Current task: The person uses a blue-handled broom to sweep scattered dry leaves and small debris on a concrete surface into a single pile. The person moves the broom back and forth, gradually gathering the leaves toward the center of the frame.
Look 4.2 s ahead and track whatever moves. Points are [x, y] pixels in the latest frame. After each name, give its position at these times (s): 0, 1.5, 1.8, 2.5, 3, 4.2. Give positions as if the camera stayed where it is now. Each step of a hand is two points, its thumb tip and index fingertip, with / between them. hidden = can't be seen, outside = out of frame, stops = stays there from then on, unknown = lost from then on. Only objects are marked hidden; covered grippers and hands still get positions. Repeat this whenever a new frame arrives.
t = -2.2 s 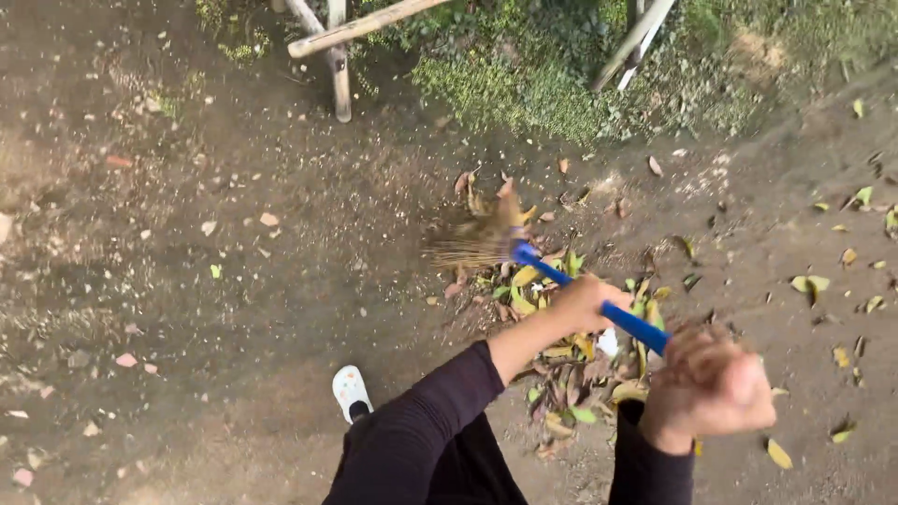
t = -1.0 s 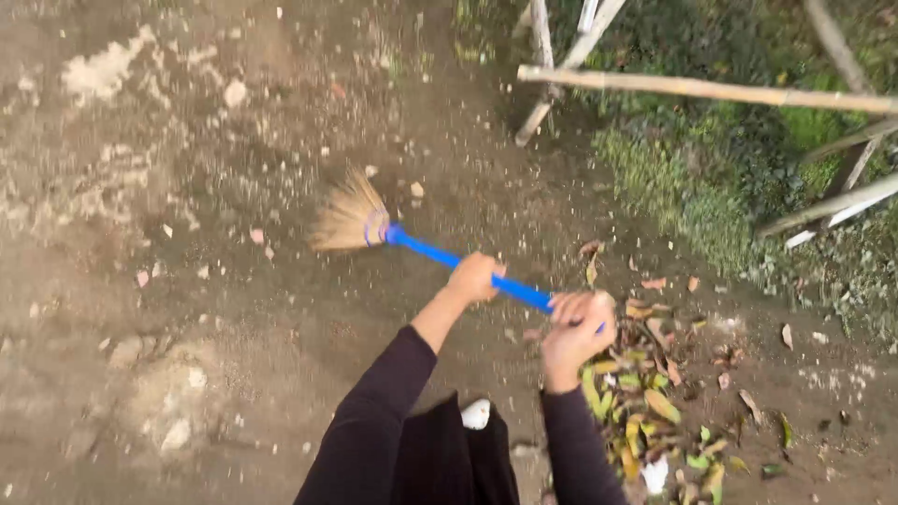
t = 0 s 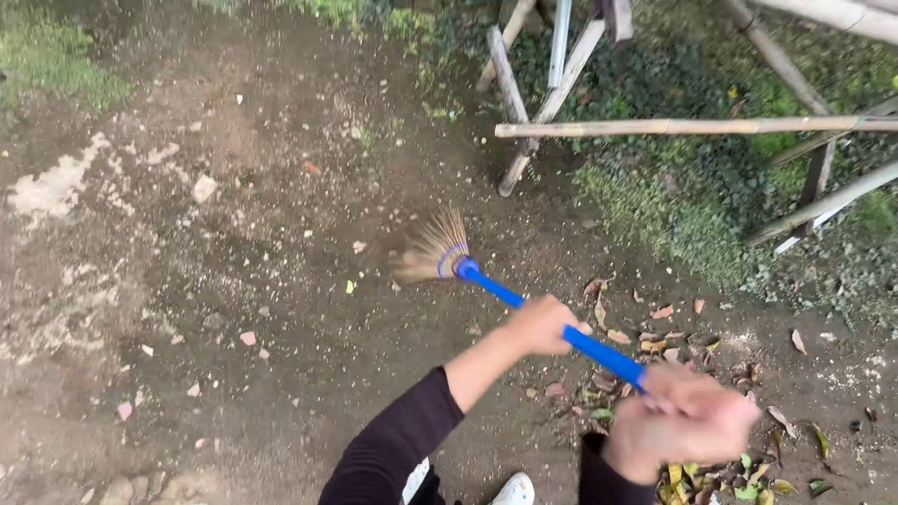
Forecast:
blue-handled broom: [505, 295] outside outside outside outside outside
pile of dry leaves: [666, 421] outside outside outside outside outside
left hand: [576, 339]/[565, 351] outside outside outside outside outside
right hand: [713, 385]/[671, 402] outside outside outside outside unknown

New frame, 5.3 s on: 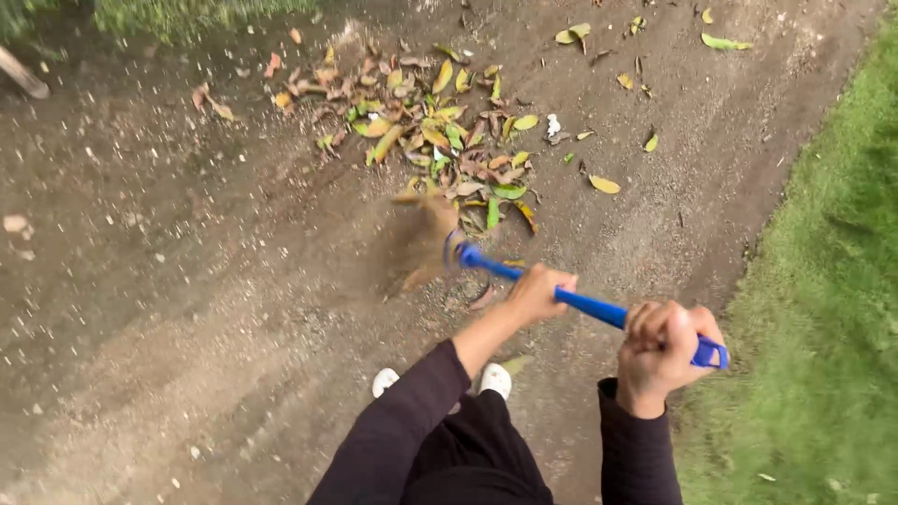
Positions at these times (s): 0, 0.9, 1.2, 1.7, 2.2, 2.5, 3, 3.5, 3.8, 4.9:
blue-handled broom: [505, 272] [621, 307] [580, 360] [729, 335] [692, 383] [701, 427] [789, 436] [834, 360] outside [851, 159]
pile of dry leaves: [428, 140] [554, 205] [570, 244] [655, 255] [460, 150] [460, 150] [460, 150] [460, 150] [779, 226] [699, 109]
left hand: [571, 292]/[560, 299] [667, 306]/[647, 327] [633, 363]/[635, 368] [767, 320]/[752, 340] [724, 348]/[715, 366] [743, 391]/[741, 408] [800, 392]/[803, 403] [846, 341]/[857, 348] outside/[895, 337] [882, 176]/[866, 194]
right hand: [672, 315]/[668, 345] [820, 406]/[806, 427] outside/[889, 460] outside outside outside outside outside outside outside

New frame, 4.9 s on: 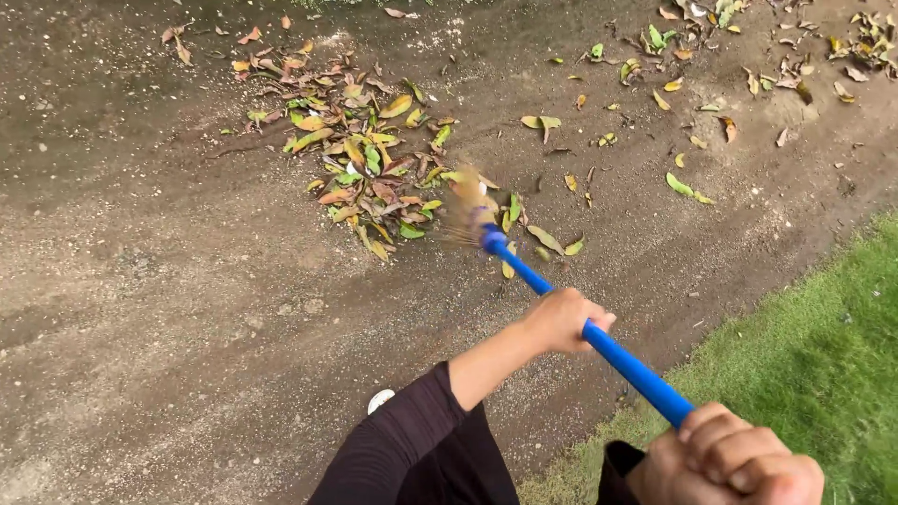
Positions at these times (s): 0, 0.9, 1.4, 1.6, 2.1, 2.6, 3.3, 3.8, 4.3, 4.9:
blue-handled broom: [530, 276] [482, 174] [487, 118] [473, 76] [444, 80] [458, 36] [328, 23] outside outside outside
pile of dry leaves: [362, 147] [435, 91] [389, 66] [382, 29] [398, 41] [431, 26] [385, 20] outside outside outside
left hand: [600, 324]/[579, 336] [545, 199]/[535, 210] [541, 151]/[532, 159] [550, 117]/[530, 134] [496, 109]/[495, 113] [524, 71]/[517, 73] [400, 53]/[395, 55] outside [356, 17]/[355, 19] outside
right hand: [728, 444]/[734, 475] [693, 185]/[671, 209] [619, 107]/[611, 128] [679, 77]/[662, 104] [557, 26]/[548, 42] outside/[620, 4] outside outside outside outside

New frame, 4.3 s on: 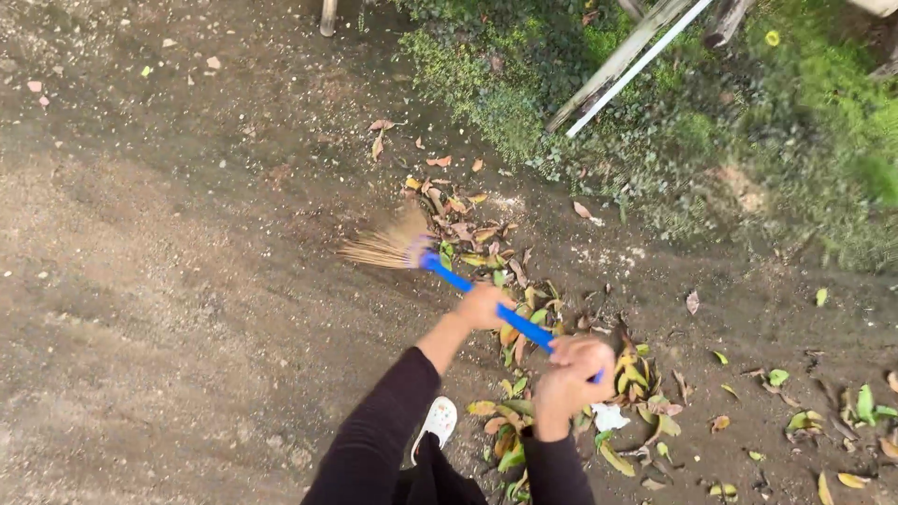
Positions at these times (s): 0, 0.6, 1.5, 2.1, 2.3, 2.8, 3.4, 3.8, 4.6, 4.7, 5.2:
blue-handled broom: [463, 285] [512, 259] [453, 180] [485, 131] [470, 149] [474, 73] [466, 84] [452, 79] [445, 56] [445, 74] [525, 102]
pile of dry leaves: [540, 351] [575, 350] [574, 286] [536, 225] [557, 233] [534, 205] [504, 146] [505, 71] [505, 71] [505, 71] [556, 90]
left hand: [508, 315]/[503, 324] [570, 312]/[565, 316] [501, 229]/[503, 230] [538, 201]/[530, 202] [510, 207]/[506, 205] [527, 149]/[516, 149] [516, 161]/[506, 160] [489, 131]/[483, 128] [491, 140]/[481, 135] [489, 154]/[480, 151] [549, 203]/[538, 196]
right hand: [593, 343]/[574, 364] [753, 371]/[703, 382] [577, 225]/[558, 236] [612, 176]/[590, 183] [589, 184]/[565, 194] [642, 92]/[602, 116] [554, 63]/[545, 79] unknown

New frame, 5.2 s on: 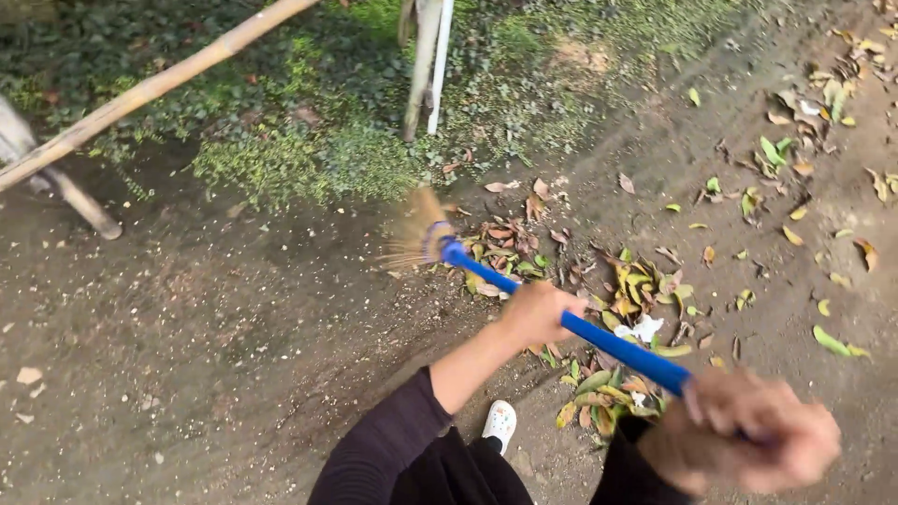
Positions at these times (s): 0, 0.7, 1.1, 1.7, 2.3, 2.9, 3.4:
blue-handled broom: [498, 281] [703, 296] [689, 324] [670, 377] [740, 435] outside [775, 485]
pile of dry leaves: [589, 330] [759, 353] [742, 345] [762, 396] [825, 446] outside [805, 451]
left hand: [570, 317]/[562, 328] [739, 328]/[729, 345] [717, 347]/[714, 358] [716, 402]/[713, 416] [756, 452]/[751, 462] outside [800, 479]/[774, 488]
right hand: [793, 440]/[736, 413] outside outside outside outside outside outside

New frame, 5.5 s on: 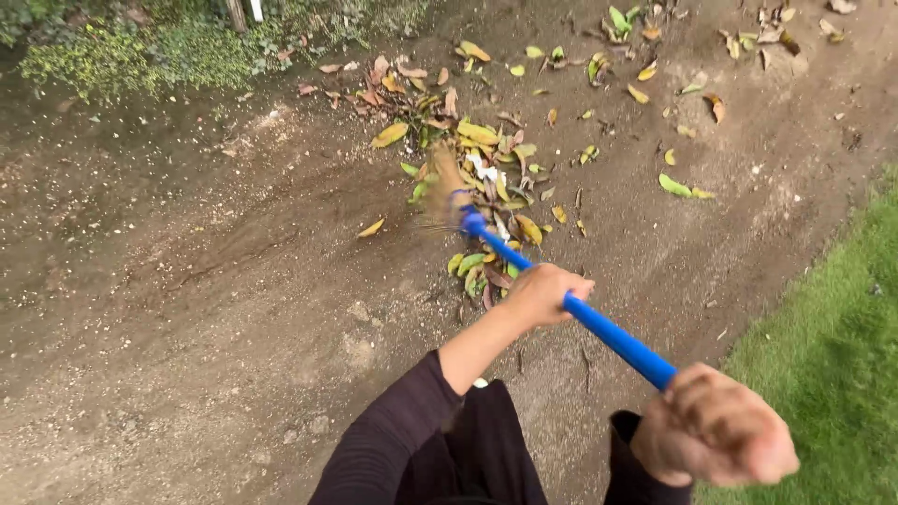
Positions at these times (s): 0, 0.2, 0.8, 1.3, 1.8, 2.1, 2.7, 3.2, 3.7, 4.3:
blue-handled broom: [511, 255] [455, 253] [509, 304] [596, 326] [596, 317] [584, 376] [640, 451] [710, 449] [770, 500] outside
pile of dry leaves: [474, 182] [490, 179] [503, 192] [536, 215] [524, 232] [533, 269] [597, 353] [681, 343] [782, 387] [874, 501]
left hand: [574, 297]/[566, 307] [514, 288]/[512, 290] [567, 317]/[566, 325] [658, 338]/[651, 357] [635, 335]/[630, 344] [652, 387]/[651, 395] [708, 462]/[693, 475] [740, 453]/[732, 454] [796, 464]/[799, 491] outside
right hand: [774, 454]/[714, 435] [648, 311]/[608, 338] [757, 340]/[740, 379] outside [842, 496]/[768, 462] outside outside outside outside outside

